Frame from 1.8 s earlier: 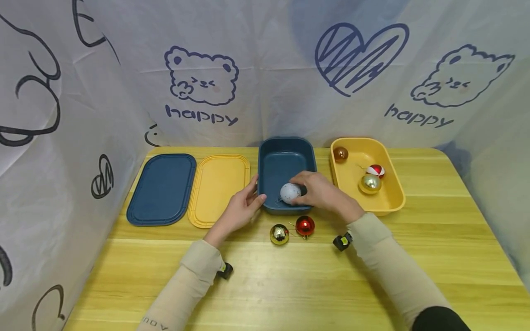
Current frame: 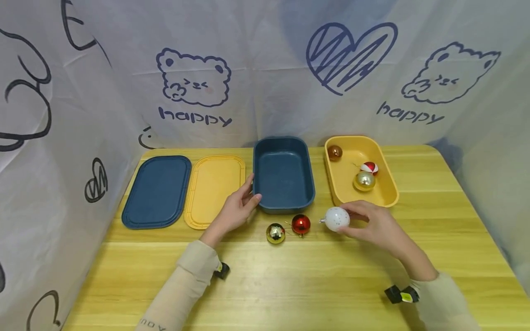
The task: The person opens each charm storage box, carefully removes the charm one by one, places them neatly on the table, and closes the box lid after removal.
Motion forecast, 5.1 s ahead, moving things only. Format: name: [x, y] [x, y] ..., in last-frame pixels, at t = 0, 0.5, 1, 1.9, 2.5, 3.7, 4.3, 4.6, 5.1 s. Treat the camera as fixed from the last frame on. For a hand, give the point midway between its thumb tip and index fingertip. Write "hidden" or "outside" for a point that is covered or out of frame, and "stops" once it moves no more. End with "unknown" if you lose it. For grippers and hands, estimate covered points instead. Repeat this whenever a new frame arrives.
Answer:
white speckled ball ornament: [337, 219] [337, 227] [337, 228] [335, 228] stops
left hand: [257, 183] [256, 183] [256, 184] [256, 183] [257, 183] [258, 169] [292, 165] [309, 167] [326, 169]
right hand: [333, 217] [332, 224] [333, 224] [333, 225] [334, 225] [355, 188] [351, 168] [348, 161] [344, 153]

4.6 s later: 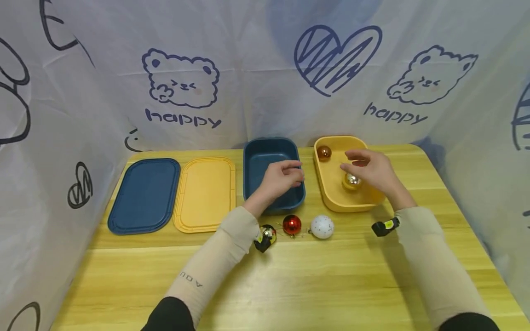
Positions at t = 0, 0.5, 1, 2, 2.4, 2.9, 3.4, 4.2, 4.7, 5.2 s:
shiny bronze ball ornament: [324, 153] [324, 153] [324, 153] [326, 152] [326, 152] [326, 152] [327, 150] [328, 157] [311, 177] [298, 199]
left hand: [299, 167] [316, 169] [317, 170] [317, 169] [317, 169] [317, 169] [317, 169] [298, 162] [253, 168] [243, 177]
right hand: [337, 161] [333, 153] [327, 152] [322, 154] [321, 156] [322, 155] [323, 152] [323, 158] [309, 179] [297, 200]

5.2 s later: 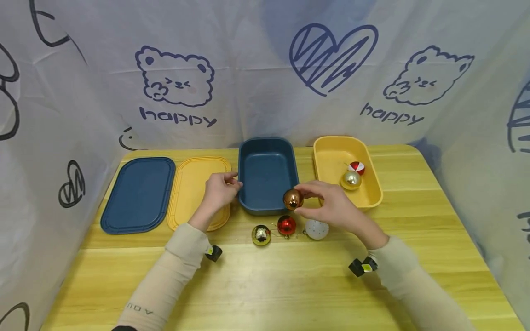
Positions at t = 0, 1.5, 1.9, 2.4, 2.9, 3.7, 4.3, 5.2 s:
shiny bronze ball ornament: [292, 200] [262, 270] stops
left hand: [239, 177] [240, 177] [240, 177] [240, 176] [240, 177] [240, 176] [244, 160] [311, 170]
right hand: [292, 200] [261, 266] [260, 265] [261, 265] [261, 264] [267, 259] [296, 221] [341, 176]

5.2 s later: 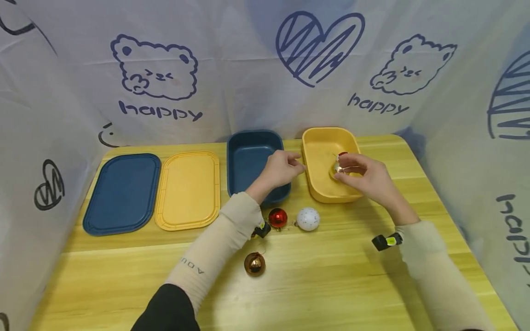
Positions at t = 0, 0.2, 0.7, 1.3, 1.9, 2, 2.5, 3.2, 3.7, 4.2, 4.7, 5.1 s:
large pale gold ball ornament: [339, 171] [339, 171] [339, 171] [339, 171] [340, 170] [340, 170] [338, 170] [336, 169] [329, 170] [314, 191] [304, 213] [295, 233]
left hand: [300, 163] [304, 165] [307, 165] [305, 167] [306, 167] [306, 167] [306, 167] [306, 166] [305, 166] [294, 160] [267, 161] [238, 164]
right hand: [330, 169] [334, 167] [338, 167] [336, 169] [335, 170] [335, 170] [333, 171] [331, 170] [327, 171] [313, 192] [303, 212] [293, 230]

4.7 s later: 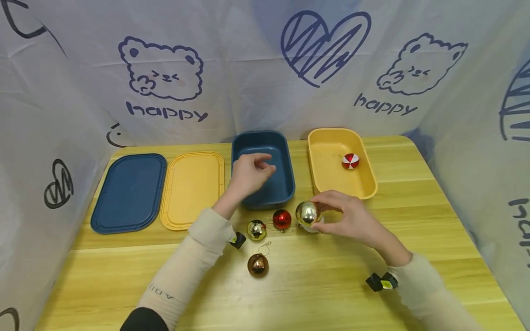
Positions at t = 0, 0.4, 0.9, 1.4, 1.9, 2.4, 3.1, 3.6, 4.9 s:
large pale gold ball ornament: [307, 214] [298, 234] [286, 254] [283, 256] [284, 256] [283, 258] [287, 268] stops
left hand: [272, 161] [243, 164] [232, 169] [232, 170] [232, 170] [233, 170] [233, 167] [266, 159] [311, 170]
right hand: [307, 213] [297, 232] [286, 251] [284, 254] [286, 253] [286, 254] [293, 246] [322, 202] [349, 156]

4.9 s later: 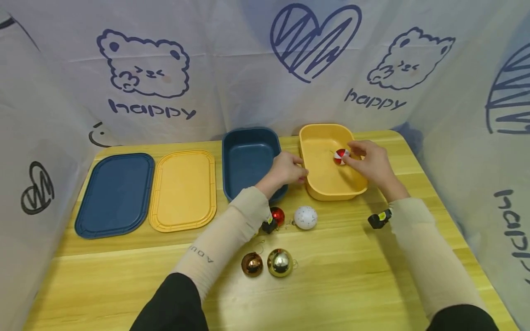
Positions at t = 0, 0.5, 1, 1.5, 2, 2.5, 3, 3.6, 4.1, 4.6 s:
red and white striped ball ornament: [341, 157] [342, 157] [342, 157] [342, 157] [341, 158] [338, 159] [333, 180] [326, 221] [326, 237] [323, 257]
right hand: [340, 152] [340, 154] [338, 156] [338, 156] [337, 158] [335, 161] [331, 180] [325, 220] [325, 236] [320, 255]

